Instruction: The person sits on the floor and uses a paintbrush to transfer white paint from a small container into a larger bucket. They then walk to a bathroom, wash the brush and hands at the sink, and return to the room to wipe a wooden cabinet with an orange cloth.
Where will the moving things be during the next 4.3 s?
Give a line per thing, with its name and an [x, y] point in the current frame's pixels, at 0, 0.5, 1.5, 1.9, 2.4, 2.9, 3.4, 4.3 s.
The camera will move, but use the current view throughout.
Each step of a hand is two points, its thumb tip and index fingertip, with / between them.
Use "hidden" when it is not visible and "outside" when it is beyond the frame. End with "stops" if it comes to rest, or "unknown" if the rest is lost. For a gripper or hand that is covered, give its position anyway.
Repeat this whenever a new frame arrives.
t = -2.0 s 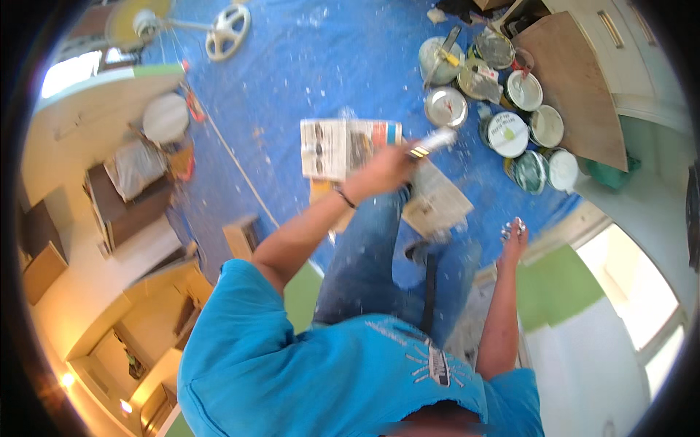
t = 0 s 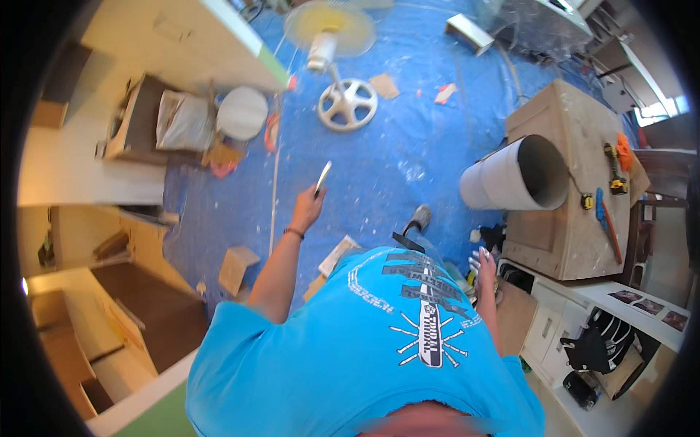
small paintbrush: [319, 186] [337, 179] [326, 15] [303, 35] outside [200, 17] [171, 35] [151, 60]
left hand: [321, 190]/[318, 193] [345, 177]/[343, 182] [332, 8]/[334, 20] [302, 29]/[311, 37] outside/[231, 0] [201, 14]/[205, 15] [173, 32]/[176, 33] [151, 58]/[155, 59]
right hand: [481, 255]/[477, 252] [521, 69]/[501, 63] outside outside outside outside outside [144, 29]/[145, 31]

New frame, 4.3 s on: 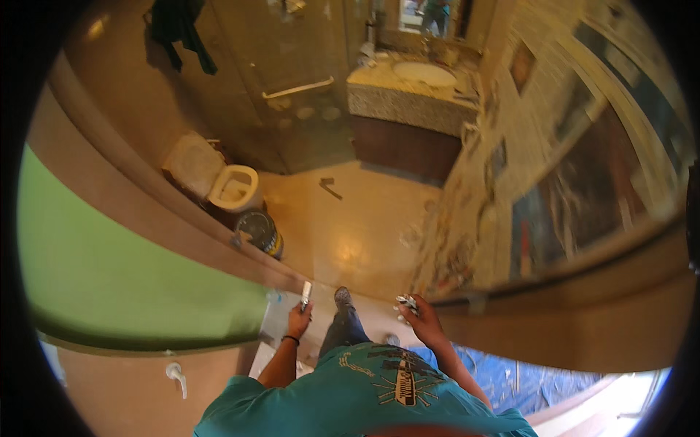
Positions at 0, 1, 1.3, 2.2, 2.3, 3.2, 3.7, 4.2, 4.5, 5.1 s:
small paintbrush: [304, 302] [377, 94] [403, 49] [397, 65] [400, 71] [425, 40] [415, 83] [409, 83] [410, 84] [417, 83]
left hand: [311, 302]/[310, 309] [384, 93]/[384, 99] [407, 49]/[409, 55] [402, 65]/[402, 72] [403, 69]/[401, 76] [429, 42]/[430, 43] [415, 81]/[409, 86] [410, 83]/[405, 85] [411, 83]/[407, 85] [420, 82]/[416, 85]
right hand: [400, 307]/[401, 300] [431, 125]/[432, 127] [435, 102]/[436, 104] [419, 75]/[419, 78] [419, 77]/[419, 81] [422, 77]/[422, 80] [424, 93]/[426, 96] [422, 81]/[421, 84] [425, 82]/[422, 86] [418, 88]/[424, 90]

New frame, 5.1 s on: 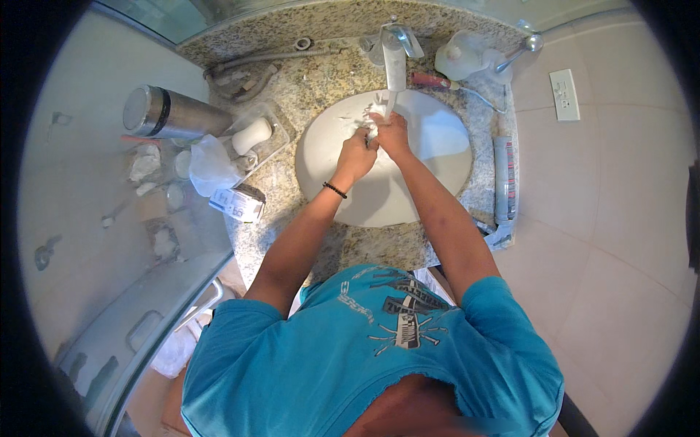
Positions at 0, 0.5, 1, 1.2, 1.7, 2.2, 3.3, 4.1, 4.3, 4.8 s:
small paintbrush: [370, 133] [369, 133] [365, 129] [374, 134] [373, 122] [368, 129] [352, 137] [341, 151] stops
left hand: [378, 138]/[366, 134] [377, 141]/[365, 135] [375, 137]/[367, 142] [378, 135]/[375, 147] [373, 132]/[378, 146] [386, 130]/[386, 145] [358, 143]/[352, 144] [382, 110]/[383, 114] [388, 110]/[387, 109] [386, 110]/[386, 103]
right hand: [368, 122]/[379, 111] [383, 109]/[377, 113] [375, 111]/[371, 113] [377, 109]/[374, 114] [380, 114]/[374, 113] [389, 104]/[386, 111] [378, 109]/[380, 106] [386, 110]/[381, 109] [393, 107]/[380, 108] [399, 109]/[389, 103]

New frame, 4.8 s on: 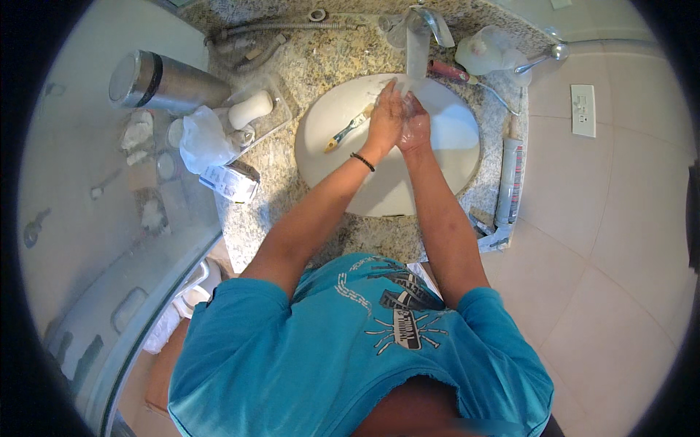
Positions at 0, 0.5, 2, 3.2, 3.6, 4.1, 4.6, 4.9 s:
white soap bar: [250, 109] [250, 109] [412, 124] [254, 98] [245, 115] stops
left hand: [397, 95]/[397, 88] [381, 119]/[385, 105] [407, 117]/[398, 93] [261, 100]/[252, 78] [393, 110]/[385, 108] [401, 103]/[398, 97] [416, 118]/[411, 102] [400, 123]/[407, 116]
right hand: [410, 95]/[401, 88] [399, 84]/[386, 80] [405, 104]/[394, 91] [385, 104]/[379, 130] [405, 106]/[382, 90] [423, 94]/[399, 78] [424, 99]/[405, 86] [421, 95]/[392, 79]

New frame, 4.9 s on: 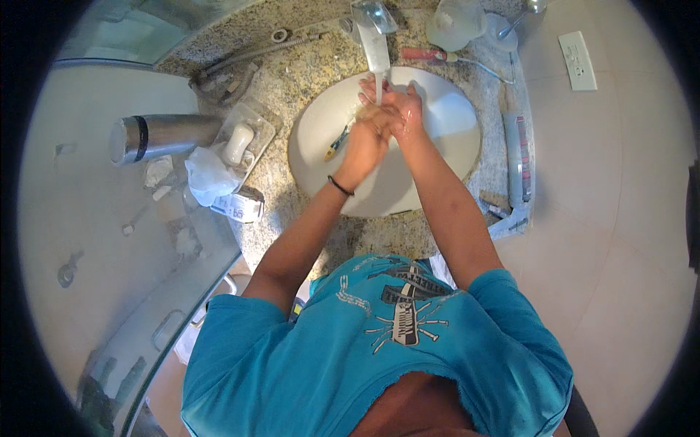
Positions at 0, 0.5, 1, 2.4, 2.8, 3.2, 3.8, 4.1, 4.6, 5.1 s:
small paintbrush: [341, 139] [341, 139] [341, 139] hidden [354, 119] [375, 124] [376, 116] [377, 106] [386, 91] [365, 102]
left hand: [388, 119]/[394, 110] [384, 118]/[385, 115] [379, 114]/[381, 110] [375, 80]/[396, 78] [357, 129]/[347, 117] [374, 131]/[366, 119] [373, 101]/[380, 112] [372, 110]/[373, 115] [383, 85]/[374, 90] [367, 99]/[369, 107]
right hand: [410, 85]/[377, 76] [404, 79]/[371, 76] [408, 77]/[367, 77] [365, 109]/[380, 85] [414, 97]/[407, 96] [371, 100]/[372, 97] [376, 91]/[367, 93] [382, 84]/[371, 90] [394, 94]/[398, 95] [387, 100]/[389, 94]

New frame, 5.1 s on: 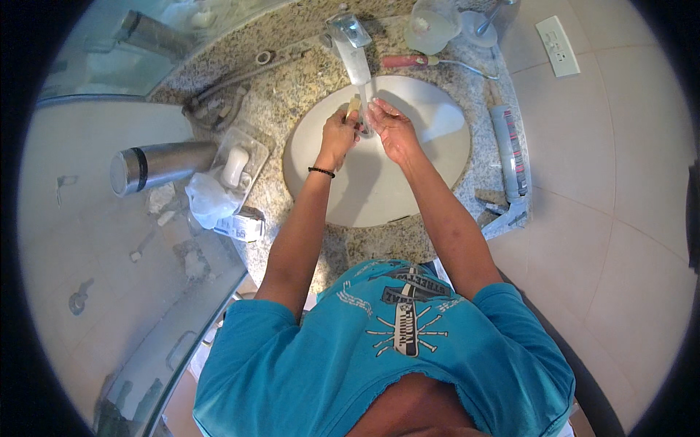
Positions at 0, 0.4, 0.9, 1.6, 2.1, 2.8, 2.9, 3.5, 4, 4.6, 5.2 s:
small paintbrush: [351, 116] [356, 119] [357, 139] [367, 111] [361, 123] [354, 138] [356, 134] hidden hidden [362, 118] [353, 145]
left hand: [356, 111]/[359, 118] [362, 111]/[366, 115] [363, 104]/[371, 109] [362, 96]/[358, 101] [371, 107]/[358, 108] [356, 112]/[362, 116] [366, 109]/[369, 111] [370, 91]/[378, 93] [343, 96]/[365, 93] [367, 116]/[355, 100] [363, 119]/[365, 121]
right hand: [375, 110]/[377, 104] [367, 112]/[371, 105] [370, 112]/[374, 103] [370, 94]/[359, 95] [367, 93]/[359, 104] [365, 99]/[367, 107] [365, 103]/[364, 106] [351, 115]/[357, 101] [335, 107]/[353, 94] [370, 90]/[354, 98] [356, 98]/[354, 106]

